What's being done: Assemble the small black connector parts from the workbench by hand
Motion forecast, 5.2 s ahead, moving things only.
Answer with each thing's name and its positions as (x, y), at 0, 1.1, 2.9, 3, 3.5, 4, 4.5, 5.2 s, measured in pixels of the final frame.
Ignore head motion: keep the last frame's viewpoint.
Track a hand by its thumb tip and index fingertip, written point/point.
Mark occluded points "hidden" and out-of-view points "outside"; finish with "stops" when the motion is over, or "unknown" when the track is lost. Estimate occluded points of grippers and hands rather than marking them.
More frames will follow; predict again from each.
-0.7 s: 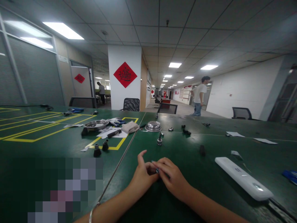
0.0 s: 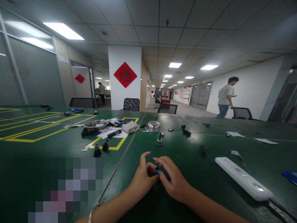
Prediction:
small black connector with metal tip: (155, 170) (157, 169) (115, 147) stops
small black connector with metal tip: (105, 146) (105, 146) hidden hidden hidden (156, 164) (157, 171) (156, 173)
left hand: (159, 176)/(151, 155) (155, 173)/(163, 161) unknown
right hand: (161, 173)/(153, 162) (169, 161)/(169, 150) (164, 171)/(159, 159) (165, 170)/(159, 158) (165, 170)/(160, 157) (165, 169)/(159, 156) (159, 175)/(153, 161) (162, 171)/(158, 160)

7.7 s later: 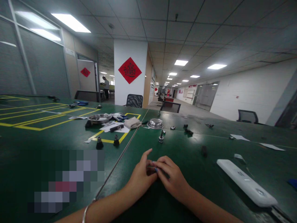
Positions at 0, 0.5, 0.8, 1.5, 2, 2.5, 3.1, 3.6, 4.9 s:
left hand: (158, 174)/(152, 151) (158, 175)/(153, 152) (158, 175)/(155, 153) (157, 176)/(156, 155) (157, 176)/(157, 156) (157, 176)/(157, 156) (156, 176)/(157, 156) (157, 175)/(157, 156) (157, 175)/(155, 153)

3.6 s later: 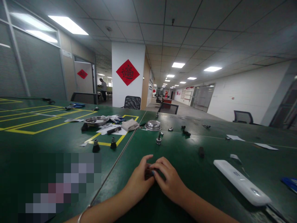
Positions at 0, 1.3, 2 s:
left hand: (154, 178)/(154, 158) (154, 178)/(152, 155) (153, 178)/(163, 157)

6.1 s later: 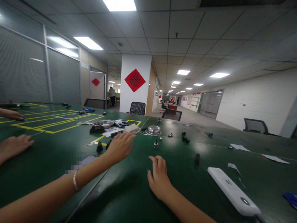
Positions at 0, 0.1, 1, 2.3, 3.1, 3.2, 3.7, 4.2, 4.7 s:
small black connector with metal tip: (99, 147) hidden hidden (144, 170) (137, 169) stops
left hand: (132, 147)/(136, 139) (116, 140)/(118, 131) unknown
right hand: (152, 172)/(149, 159) (152, 173)/(148, 159) (152, 174)/(148, 160) (149, 170)/(145, 167) (149, 171)/(142, 168) (147, 174)/(140, 172) (147, 174)/(138, 166) stops

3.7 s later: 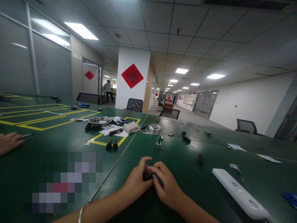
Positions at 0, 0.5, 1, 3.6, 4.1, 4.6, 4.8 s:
left hand: (153, 181)/(152, 161) (154, 182)/(152, 161) (153, 182)/(152, 162) (155, 188)/(152, 166) (155, 188)/(153, 166) (153, 186)/(153, 166) (153, 185)/(154, 166)

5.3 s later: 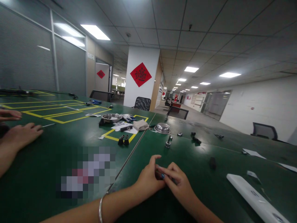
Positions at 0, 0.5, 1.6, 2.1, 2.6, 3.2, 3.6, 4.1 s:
left hand: (166, 183)/(162, 159) (165, 183)/(161, 157) (166, 182)/(163, 160) (166, 182)/(163, 160) (166, 182)/(163, 160) (166, 182)/(164, 160) (166, 182)/(164, 160) (165, 183)/(172, 170)
right hand: (165, 176)/(157, 168) (165, 175)/(158, 167) (166, 175)/(159, 169) (168, 176)/(158, 167) (166, 176)/(158, 168) (167, 175)/(158, 167) (167, 177)/(160, 163) (178, 167)/(177, 155)

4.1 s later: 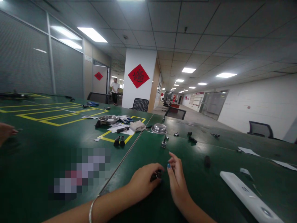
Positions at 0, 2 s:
small black connector with metal tip: (157, 175) (124, 146)
left hand: (158, 182)/(165, 170) (125, 147)/(125, 148)
right hand: (170, 166)/(170, 155) (165, 174)/(159, 164)

